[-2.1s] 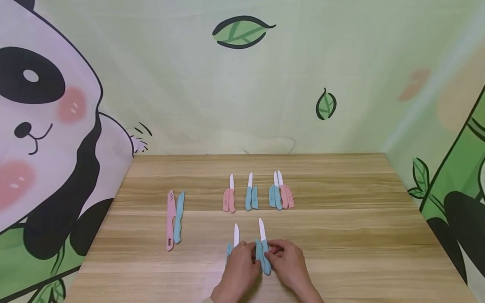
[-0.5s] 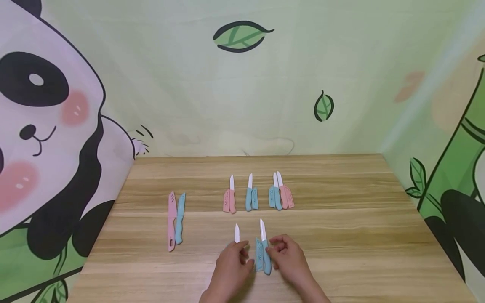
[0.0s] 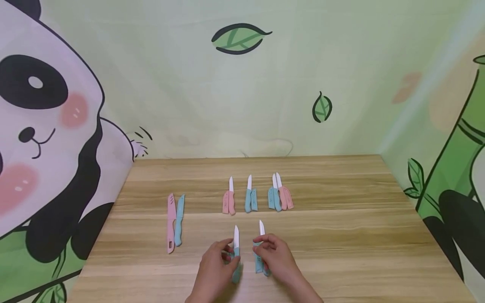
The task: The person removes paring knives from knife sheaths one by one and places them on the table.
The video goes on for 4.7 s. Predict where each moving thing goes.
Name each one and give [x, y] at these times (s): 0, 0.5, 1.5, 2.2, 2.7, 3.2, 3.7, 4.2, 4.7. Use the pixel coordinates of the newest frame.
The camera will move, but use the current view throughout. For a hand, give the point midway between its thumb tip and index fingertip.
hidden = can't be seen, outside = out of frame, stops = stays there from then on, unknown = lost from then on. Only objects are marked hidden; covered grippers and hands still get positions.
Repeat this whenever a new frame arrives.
blue paring knife with white blade: [179, 226] [179, 226] [179, 226] [182, 229] [187, 232] [194, 234] [195, 238] [201, 233] [216, 233]
blue knife sheath: [180, 208] [180, 208] [180, 208] [179, 210] [187, 213] [195, 216] [194, 220] [199, 213] [214, 212]
left hand: [234, 241] [214, 234] [188, 231] [190, 233] [191, 231] [190, 231] [193, 231] [201, 230] [216, 232]
right hand: [250, 236] [222, 234] [196, 237] [195, 239] [198, 240] [200, 238] [200, 236] [204, 233] [215, 231]

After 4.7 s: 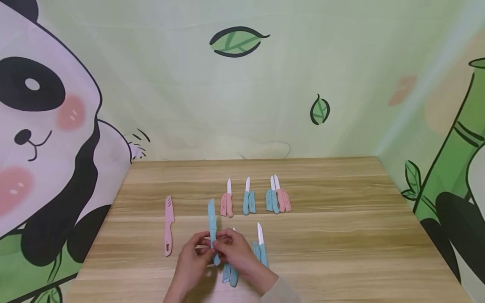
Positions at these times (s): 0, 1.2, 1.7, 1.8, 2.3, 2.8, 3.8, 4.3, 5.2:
blue paring knife with white blade: [214, 236] [244, 237] [254, 236] [255, 236] [260, 237] [260, 238] [261, 241] stops
blue knife sheath: [212, 214] [244, 216] [254, 214] [255, 214] [259, 215] [260, 216] stops
left hand: [214, 234] [241, 235] [252, 235] [253, 235] [257, 236] [257, 237] [253, 218] stops
right hand: [213, 233] [240, 234] [249, 234] [250, 234] [255, 234] [255, 235] [256, 238] stops

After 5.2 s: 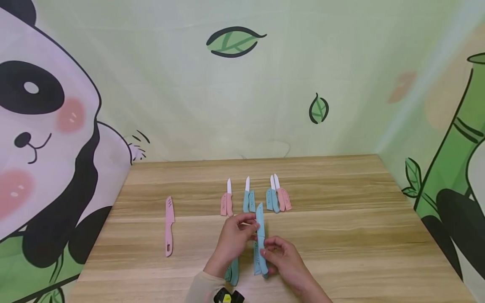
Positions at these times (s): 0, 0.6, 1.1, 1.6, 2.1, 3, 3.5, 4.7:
blue paring knife with white blade: [261, 242] [262, 242] [261, 245] [261, 247] [261, 252] [266, 260] [265, 267] [265, 268]
right hand: [256, 239] [256, 240] [256, 242] [257, 244] [257, 250] [261, 257] [260, 263] [260, 265]

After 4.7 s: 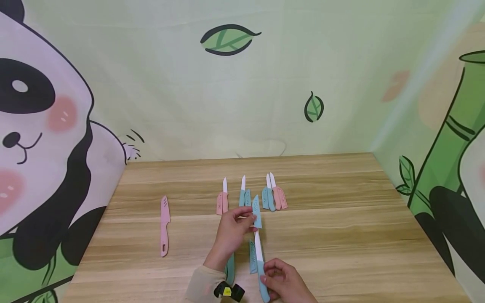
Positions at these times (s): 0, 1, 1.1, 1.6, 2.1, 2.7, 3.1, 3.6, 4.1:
blue paring knife with white blade: [261, 267] [282, 261] [287, 259] [296, 248] [291, 243] stops
blue knife sheath: [257, 212] [270, 218] [272, 221] [279, 238] [282, 250] [282, 250] [282, 248] [283, 248] [284, 252]
left hand: [251, 207] [263, 213] [266, 215] [271, 230] [273, 241] [274, 240] stops
right hand: [255, 264] [275, 258] [279, 256] [290, 245] [285, 238] stops

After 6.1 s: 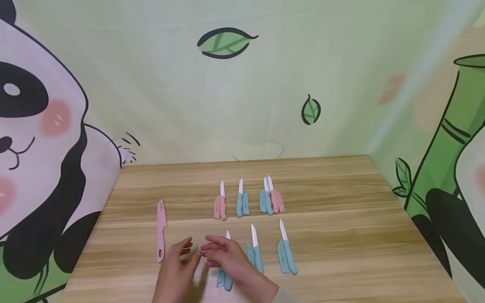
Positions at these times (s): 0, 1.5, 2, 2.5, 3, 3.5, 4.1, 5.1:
pink paring knife with slotted handle: [161, 242] [166, 246] [172, 249] [180, 249] [190, 250] [201, 248] [219, 244] [248, 240]
pink vented knife sheath: [161, 214] [162, 219] [163, 225] [173, 219] [183, 217] [196, 214] [216, 211] [249, 206]
left hand: [197, 236] [168, 237] [174, 240] [181, 241] [192, 241] [201, 239] [218, 235] [244, 231]
right hand: [206, 237] [178, 246] [181, 244] [186, 241] [191, 239] [201, 237] [218, 233] [244, 229]

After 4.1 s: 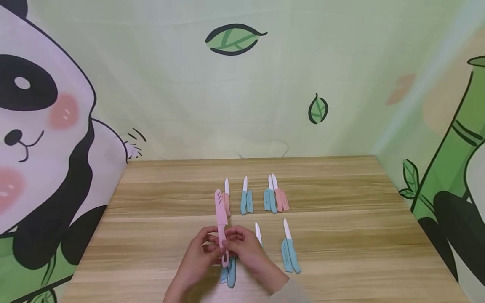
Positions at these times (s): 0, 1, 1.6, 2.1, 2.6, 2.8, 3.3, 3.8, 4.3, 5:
pink paring knife with slotted handle: [223, 241] [252, 238] [259, 240] [259, 241] [260, 246] [260, 247] [259, 248] [258, 248] stops
pink vented knife sheath: [221, 208] [254, 205] [258, 206] [259, 208] [259, 211] [259, 212] [259, 213] [259, 214] [259, 214] [257, 210]
left hand: [222, 232] [248, 229] [253, 232] [253, 230] [253, 208] stops
right hand: [222, 231] [248, 227] [253, 229] [253, 231] [255, 235] [255, 236] [254, 238] [253, 239] [253, 239] [252, 244]

